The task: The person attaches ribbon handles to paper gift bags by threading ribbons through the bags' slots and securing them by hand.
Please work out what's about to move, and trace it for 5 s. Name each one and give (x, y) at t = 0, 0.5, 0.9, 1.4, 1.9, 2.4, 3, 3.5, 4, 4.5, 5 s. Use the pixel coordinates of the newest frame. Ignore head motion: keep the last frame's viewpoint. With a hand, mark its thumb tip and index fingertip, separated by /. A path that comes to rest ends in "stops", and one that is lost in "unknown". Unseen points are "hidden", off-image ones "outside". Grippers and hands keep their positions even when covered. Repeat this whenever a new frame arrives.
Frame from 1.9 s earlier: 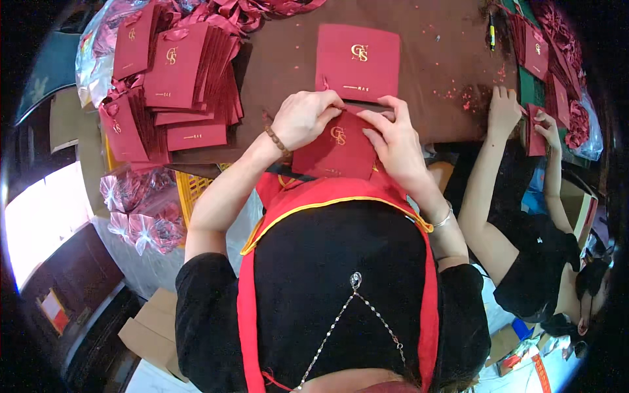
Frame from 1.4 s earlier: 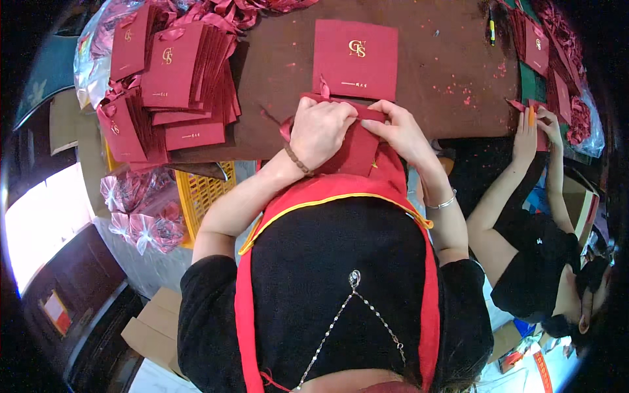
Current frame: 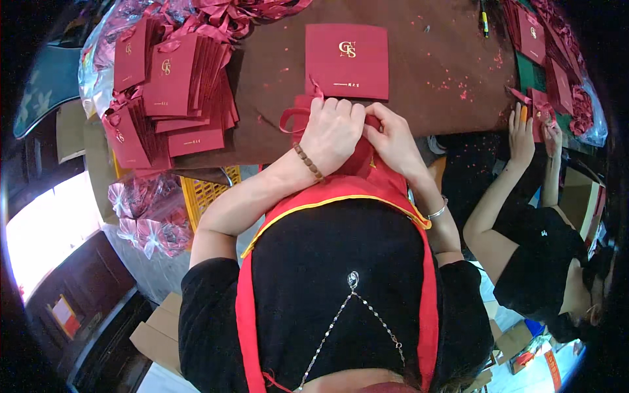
red paper gift bag with gold logo: (352, 152) (353, 152) (350, 149) (328, 148) (324, 146) (323, 150) (316, 139) (344, 105) (339, 127) (344, 132) (343, 132)
red satin ribbon: (288, 118) (290, 121) (298, 133) (325, 146) (313, 150) (316, 146) (356, 76) (335, 52) (342, 76) stops
red satin ribbon: hidden hidden hidden hidden hidden hidden hidden hidden hidden (259, 30) (258, 54)
left hand: (349, 124)/(355, 115) (354, 122)/(355, 115) (354, 123)/(356, 102) (340, 115)/(337, 114) (341, 119)/(337, 119) (350, 83)/(346, 85) (326, 73)/(326, 56) (308, 95)/(299, 76) (287, 37)/(288, 26) (279, 52)/(280, 47) (293, 103)/(276, 100)
right hand: (363, 126)/(363, 115) (363, 121)/(363, 112) (364, 126)/(363, 114) (356, 131)/(352, 121) (358, 130)/(355, 120) (349, 139)/(349, 120) (363, 127)/(373, 103) (377, 104)/(383, 99) (347, 107)/(349, 91) (351, 105)/(360, 96) (349, 103)/(356, 93)

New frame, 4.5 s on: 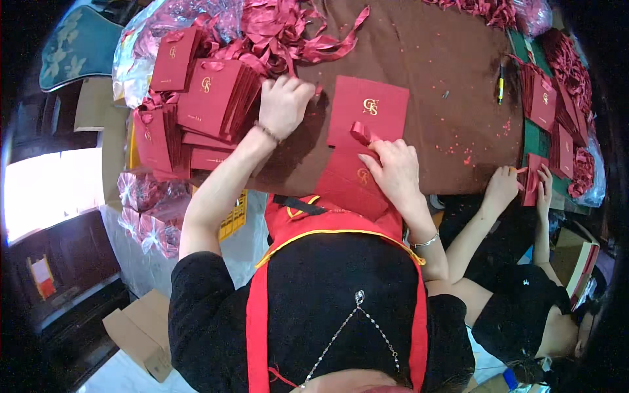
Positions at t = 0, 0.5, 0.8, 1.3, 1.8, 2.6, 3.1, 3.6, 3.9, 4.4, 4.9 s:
red paper gift bag with gold logo: (354, 181) (353, 180) (351, 180) (354, 181) (356, 187) (357, 189) (358, 195) (340, 194) (342, 190) (351, 185) (352, 191)
red satin ribbon: (363, 133) (358, 132) (356, 133) (353, 132) (351, 135) (354, 135) (353, 135) (351, 135) stops
red satin ribbon: (295, 71) (290, 93) (292, 87) (298, 98) (306, 104) (310, 102) (311, 103) (307, 102) (319, 165) (314, 154) (359, 156)
left hand: (309, 95)/(311, 90) (313, 145)/(298, 140) (313, 131)/(306, 122) (327, 151)/(324, 146) (341, 158)/(340, 154) (347, 154)/(343, 153) (346, 163)/(347, 158) (334, 166)/(330, 166) (348, 143)/(344, 142) (317, 106)/(304, 101) (351, 160)/(353, 155)
right hand: (364, 158)/(373, 151) (362, 155)/(370, 146) (362, 158)/(368, 148) (364, 152)/(361, 146) (357, 162)/(357, 148) (360, 164)/(359, 151) (357, 165)/(357, 149) (345, 178)/(352, 170) (348, 181)/(350, 171) (370, 170)/(384, 145) (376, 178)/(385, 163)

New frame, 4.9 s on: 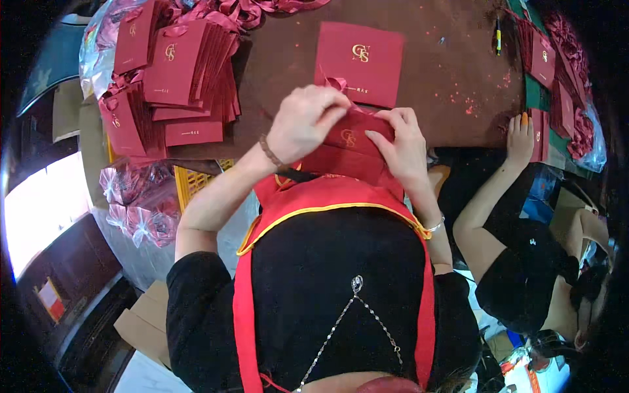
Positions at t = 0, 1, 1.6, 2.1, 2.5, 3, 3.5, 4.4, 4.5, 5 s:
red paper gift bag with gold logo: (346, 147) (360, 153) (360, 156) (355, 149) (354, 148) (357, 151) (351, 154) (338, 147) (339, 139) (330, 149)
red satin ribbon: (335, 84) (327, 85) (325, 93) (317, 80) (325, 83) (323, 82) (321, 82) (328, 86) (326, 85) (314, 81)
red satin ribbon: (352, 106) (311, 98) (323, 98) (334, 98) (342, 98) (340, 96) (341, 97) (344, 122) (349, 140) (338, 153)
left hand: (343, 111)/(345, 105) (359, 124)/(358, 121) (367, 137)/(365, 129) (353, 122)/(353, 118) (350, 116)/(347, 115) (355, 125)/(354, 122) (353, 126)/(356, 124) (323, 126)/(326, 119) (325, 168)/(329, 159) (348, 109)/(343, 106)
right hand: (372, 131)/(381, 114) (370, 130)/(371, 120) (376, 132)/(374, 125) (366, 122)/(364, 115) (370, 128)/(372, 118) (366, 127)/(370, 116) (367, 133)/(367, 120) (361, 132)/(370, 121) (364, 130)/(371, 120) (359, 134)/(362, 126)

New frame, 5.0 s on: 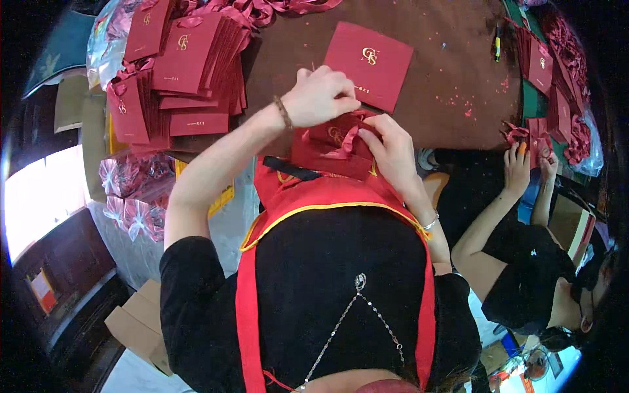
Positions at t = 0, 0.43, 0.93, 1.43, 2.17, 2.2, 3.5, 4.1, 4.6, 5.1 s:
red paper gift bag with gold logo: (334, 145) (330, 145) (327, 141) (321, 148) (317, 147) (317, 145) (176, 43) (189, 43) stops
red satin ribbon: (321, 79) (311, 76) (321, 85) (345, 111) (341, 77) (341, 75) hidden hidden hidden hidden
red satin ribbon: (342, 149) (335, 154) (331, 153) (323, 158) (318, 123) (319, 121) (200, 7) stops
left hand: (354, 107)/(348, 104) (357, 113)/(354, 116) (311, 63)/(304, 75) (341, 94)/(342, 89) (344, 53)/(339, 58) (345, 51)/(339, 56) (237, 38)/(219, 17) (198, 387)/(129, 370) outside outside
right hand: (363, 132)/(366, 124) (357, 133)/(361, 125) (360, 137)/(363, 127) (352, 138)/(354, 128) (337, 149)/(338, 123) (337, 147)/(338, 122) (508, 196)/(497, 187) (465, 205)/(456, 167) (451, 198)/(453, 152) (258, 292)/(259, 260)

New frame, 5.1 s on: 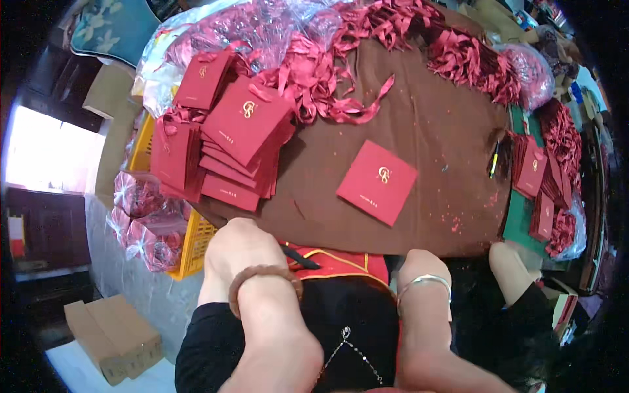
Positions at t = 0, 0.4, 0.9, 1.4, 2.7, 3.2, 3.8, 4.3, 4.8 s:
red paper gift bag with gold logo: (377, 183) (377, 183) (377, 186) (378, 189) (366, 219) (366, 225) (356, 232) (353, 229) (354, 234)
red satin ribbon: hidden hidden hidden hidden (388, 94) (337, 160) (298, 166) (304, 163) (321, 170)
left hand: outside (355, 274)/(368, 271) (278, 241)/(277, 232) (339, 238)/(343, 227) (392, 74)/(394, 76) (325, 169)/(327, 163) (357, 177)/(356, 172) (349, 183)/(351, 179) (355, 198)/(361, 195)
right hand: (259, 351)/(270, 329) (398, 301)/(428, 265) (399, 190)/(416, 169) outside (365, 199)/(378, 187) (369, 202)/(380, 190) (362, 212)/(373, 196) (358, 209)/(363, 195) (359, 210)/(361, 195)

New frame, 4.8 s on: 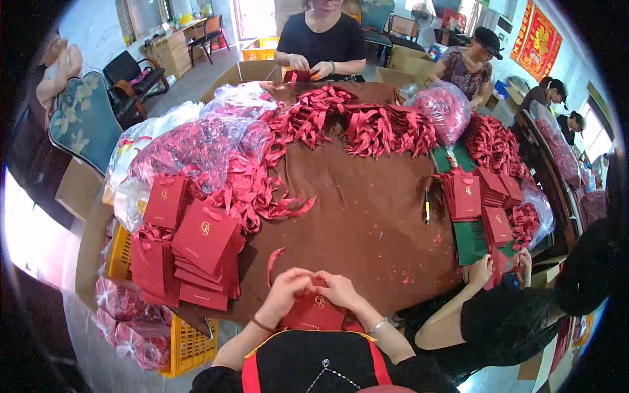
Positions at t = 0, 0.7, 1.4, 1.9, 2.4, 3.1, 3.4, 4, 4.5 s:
red satin ribbon: (272, 263) (275, 273) (273, 277) (271, 279) (267, 282) (267, 283) (273, 287) (267, 285) hidden
left hand: (305, 279)/(311, 276) (302, 289)/(303, 285) (304, 300)/(309, 295) (304, 301)/(307, 295) (302, 300)/(304, 294) (259, 289)/(265, 280) (277, 295)/(285, 288) (290, 298)/(293, 292) (288, 297)/(285, 288)
right hand: (315, 288)/(314, 276) (310, 297)/(310, 284) (305, 289)/(305, 287) (317, 273)/(321, 262) (466, 128)/(448, 124) (404, 262)/(378, 254) (313, 334)/(296, 323) (303, 299)/(304, 283) (295, 301)/(297, 295)

